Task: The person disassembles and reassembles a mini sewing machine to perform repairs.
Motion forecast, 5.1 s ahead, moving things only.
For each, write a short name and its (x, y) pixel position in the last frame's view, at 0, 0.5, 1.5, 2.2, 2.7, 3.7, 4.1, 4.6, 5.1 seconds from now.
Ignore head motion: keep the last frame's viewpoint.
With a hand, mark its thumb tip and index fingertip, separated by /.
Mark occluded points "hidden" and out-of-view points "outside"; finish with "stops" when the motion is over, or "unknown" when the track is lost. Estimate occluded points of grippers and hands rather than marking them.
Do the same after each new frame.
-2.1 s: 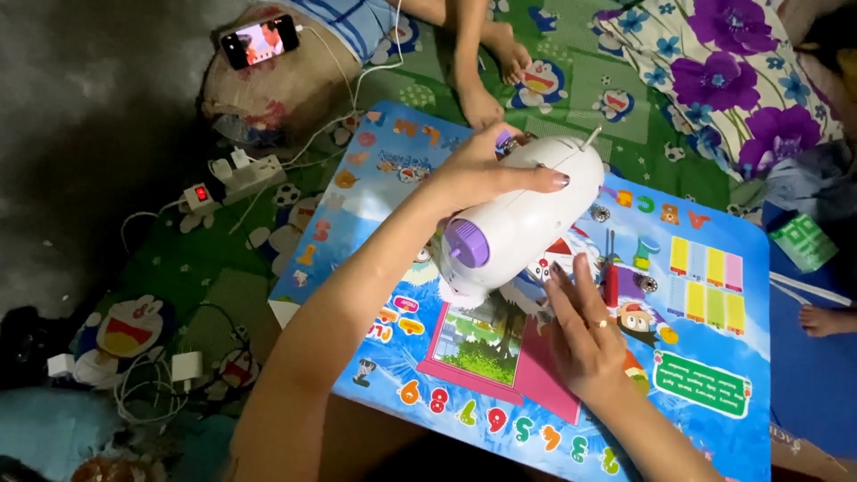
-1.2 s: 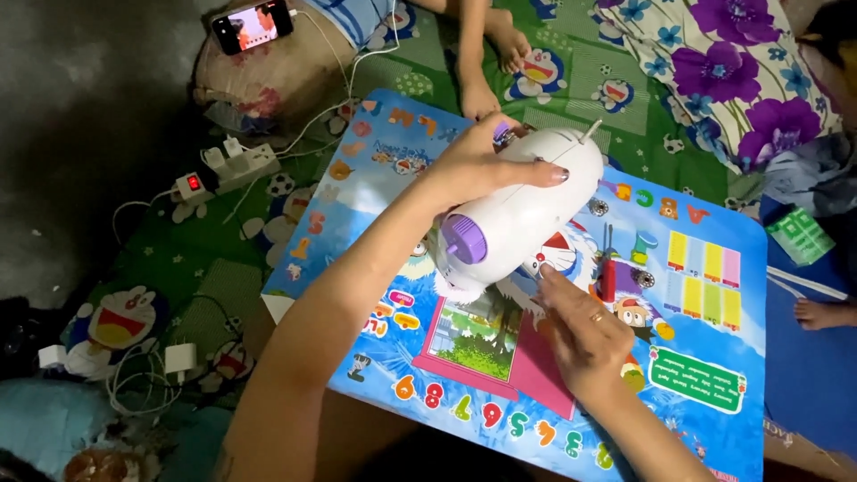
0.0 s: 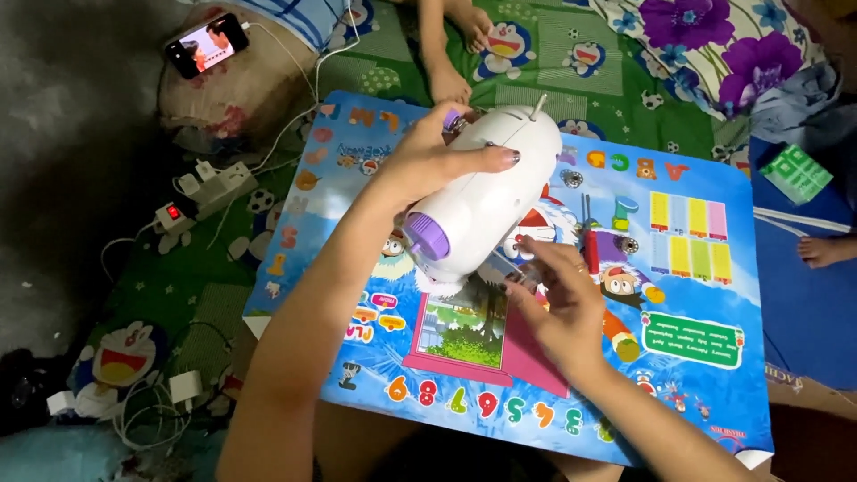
white and purple mini sewing machine: (482, 197) (483, 195) (495, 219) (496, 162) (493, 137) (544, 137) (512, 187) (506, 199) (509, 201)
silver screwdriver with clear handle: (512, 274) (526, 276) (646, 250) (726, 280) (632, 238) (575, 268) (564, 267) (559, 265) (534, 297)
left hand: (521, 158)/(488, 121) (520, 160)/(487, 122) (526, 250)/(506, 159) (420, 158)/(473, 30) (407, 78)/(447, 23) (512, 119)/(525, 34) (525, 165)/(497, 107) (522, 166)/(495, 127) (528, 182)/(501, 132)
right hand: (508, 286)/(526, 241) (518, 276)/(506, 264) (656, 283)/(647, 266) (734, 302)/(828, 266) (630, 262)/(684, 200) (553, 271)/(552, 236) (534, 260)/(524, 266) (524, 256)/(517, 263) (528, 284)/(523, 270)

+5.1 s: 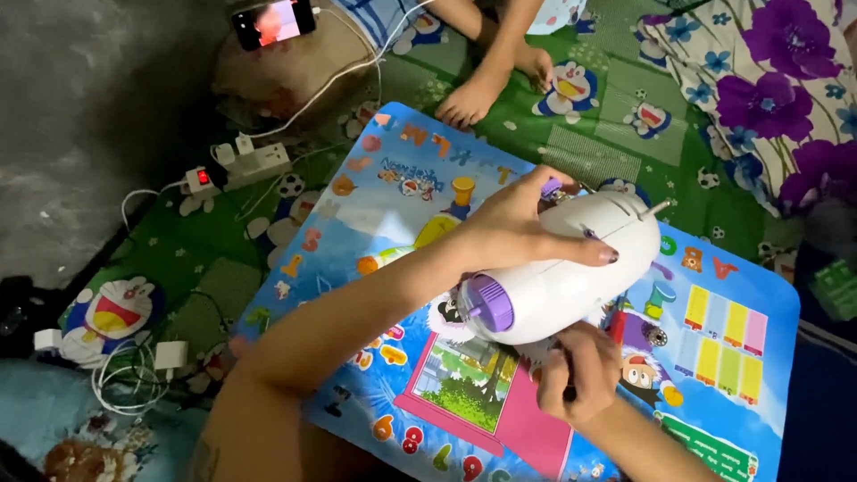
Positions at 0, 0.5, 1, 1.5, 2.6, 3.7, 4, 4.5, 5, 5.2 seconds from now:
silver screwdriver with clear handle: (566, 375) (578, 357) (579, 359) (582, 360) (584, 356) (586, 343) (588, 346) (584, 348) (593, 337) (595, 338)
left hand: (596, 261)/(570, 188) (599, 253)/(572, 192) (599, 251)/(571, 188) (607, 258)/(570, 185) (600, 252)/(574, 187) (599, 250)/(568, 188) (597, 246)/(568, 186) (608, 244)/(569, 184) (599, 248)/(567, 186) (601, 249)/(566, 183)
right hand: (560, 353)/(557, 338) (579, 361)/(599, 304) (596, 320)/(568, 339) (600, 318)/(582, 331) (595, 318)/(567, 332) (572, 329)/(574, 327) (591, 323)/(567, 325) (568, 333)/(564, 324) (580, 338)/(569, 336) (578, 341)/(572, 337)

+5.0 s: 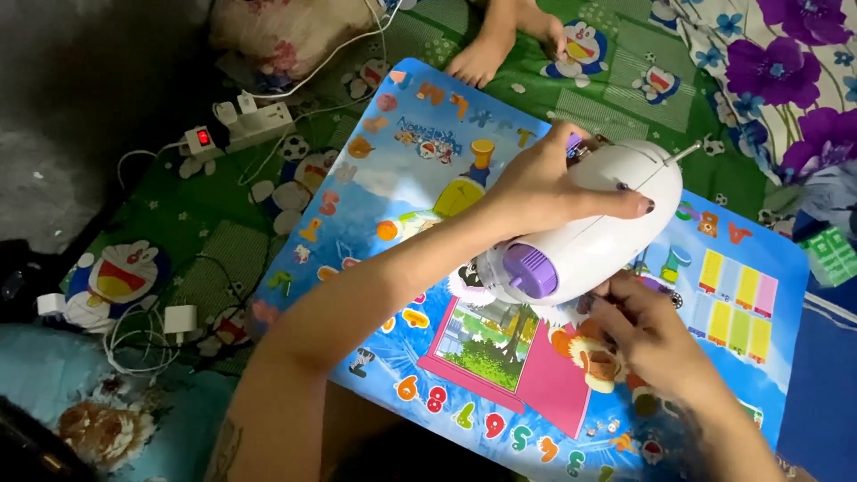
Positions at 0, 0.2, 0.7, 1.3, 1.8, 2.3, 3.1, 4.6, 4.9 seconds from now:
silver screwdriver with clear handle: (607, 307) (609, 307) (603, 317) (609, 306) hidden hidden (594, 311) (604, 320) (601, 328)
left hand: (633, 212)/(589, 152) (634, 214)/(588, 149) (656, 210)/(595, 150) (661, 210)/(598, 150) (661, 211)/(597, 152) (656, 211)/(597, 152) (629, 212)/(591, 155) stops
right hand: (594, 307)/(583, 306) (593, 310)/(586, 306) (581, 296)/(582, 293) (593, 301)/(574, 302) (588, 301)/(579, 314) (590, 300)/(580, 306) (586, 306)/(589, 302) (580, 319)/(578, 308) (579, 324)/(581, 307)

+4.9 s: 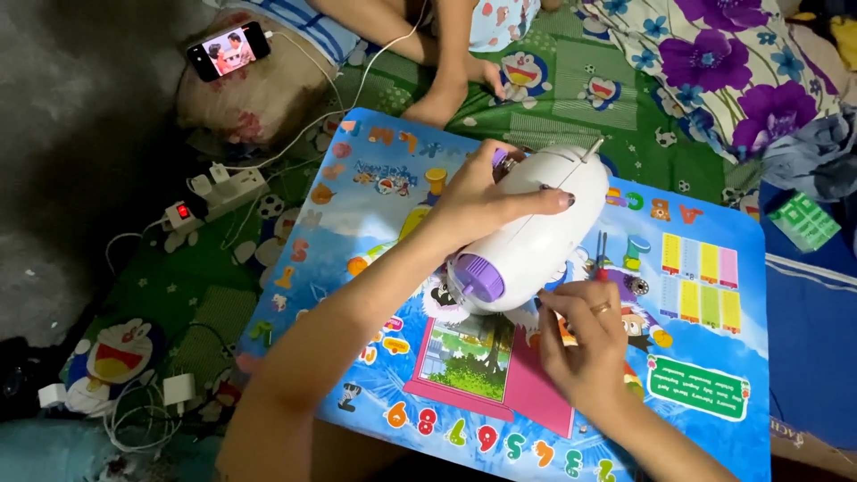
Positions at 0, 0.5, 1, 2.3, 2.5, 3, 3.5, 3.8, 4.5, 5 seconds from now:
right hand: (545, 316)/(540, 300) (557, 313)/(553, 287) (577, 310)/(551, 301) (538, 340)/(545, 291) (539, 336)/(543, 294) (553, 349)/(546, 289) (560, 323)/(543, 293) (566, 323)/(541, 295) (560, 318)/(541, 312) (562, 316)/(541, 315)

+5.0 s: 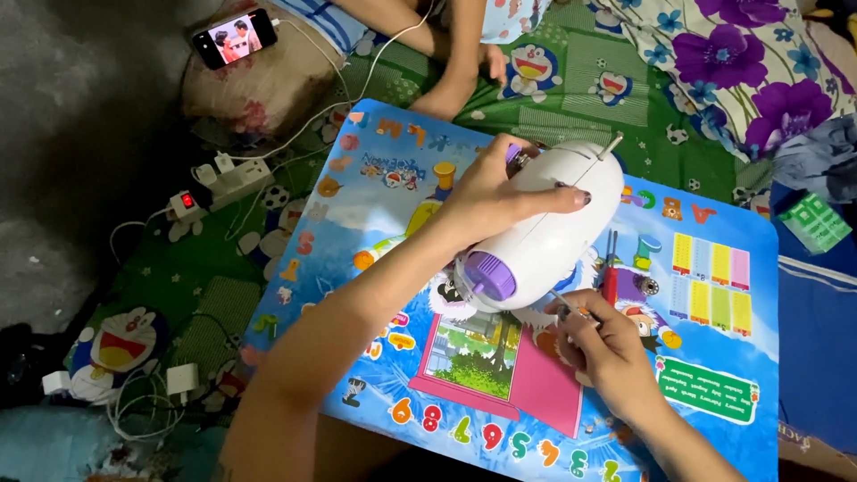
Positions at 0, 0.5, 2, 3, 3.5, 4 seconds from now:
silver screwdriver with clear handle: (573, 312) (574, 317) (566, 312) (575, 307) (584, 308) (576, 295)
right hand: (569, 315)/(548, 313) (563, 321)/(545, 316) (559, 307)/(556, 292) (557, 304)/(552, 312) (558, 306)/(554, 296) (564, 294)/(553, 306)

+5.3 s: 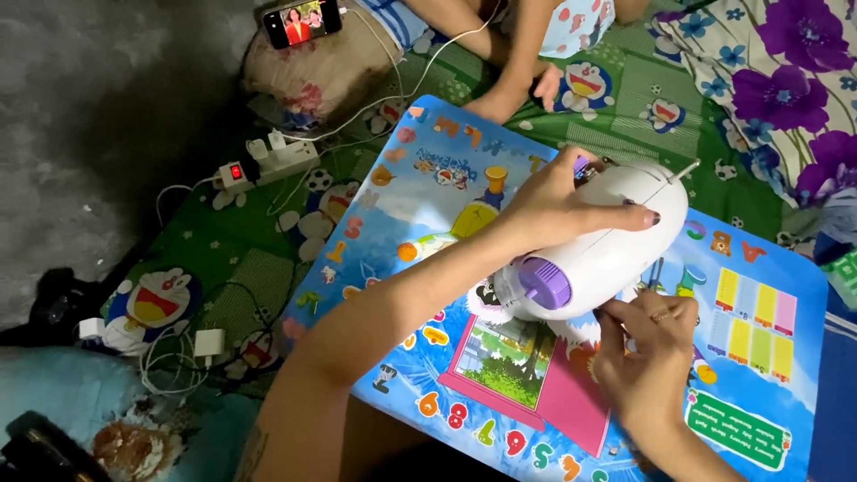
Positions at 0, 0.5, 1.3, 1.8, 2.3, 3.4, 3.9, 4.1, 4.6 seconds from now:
white and purple mini sewing machine: (600, 241) (600, 242) (606, 244) (604, 243) (607, 247) (518, 210) (551, 222) (555, 221) (538, 218)
silver screwdriver with clear handle: (619, 329) (621, 328) (616, 324) (620, 320) (631, 321) (585, 324) (591, 308) (585, 300) (581, 303)
left hand: (639, 223)/(597, 173) (641, 221)/(597, 171) (647, 224)/(603, 174) (646, 223)/(600, 171) (649, 227)/(601, 172) (497, 139)/(507, 134) (541, 152)/(551, 142) (546, 154)/(562, 146) (538, 151)/(542, 154)
right hand: (607, 325)/(598, 309) (602, 325)/(595, 309) (611, 332)/(597, 332) (622, 316)/(598, 317) (609, 326)/(609, 317) (576, 331)/(581, 325) (579, 313)/(575, 297) (573, 304)/(570, 287) (573, 297)/(572, 271)

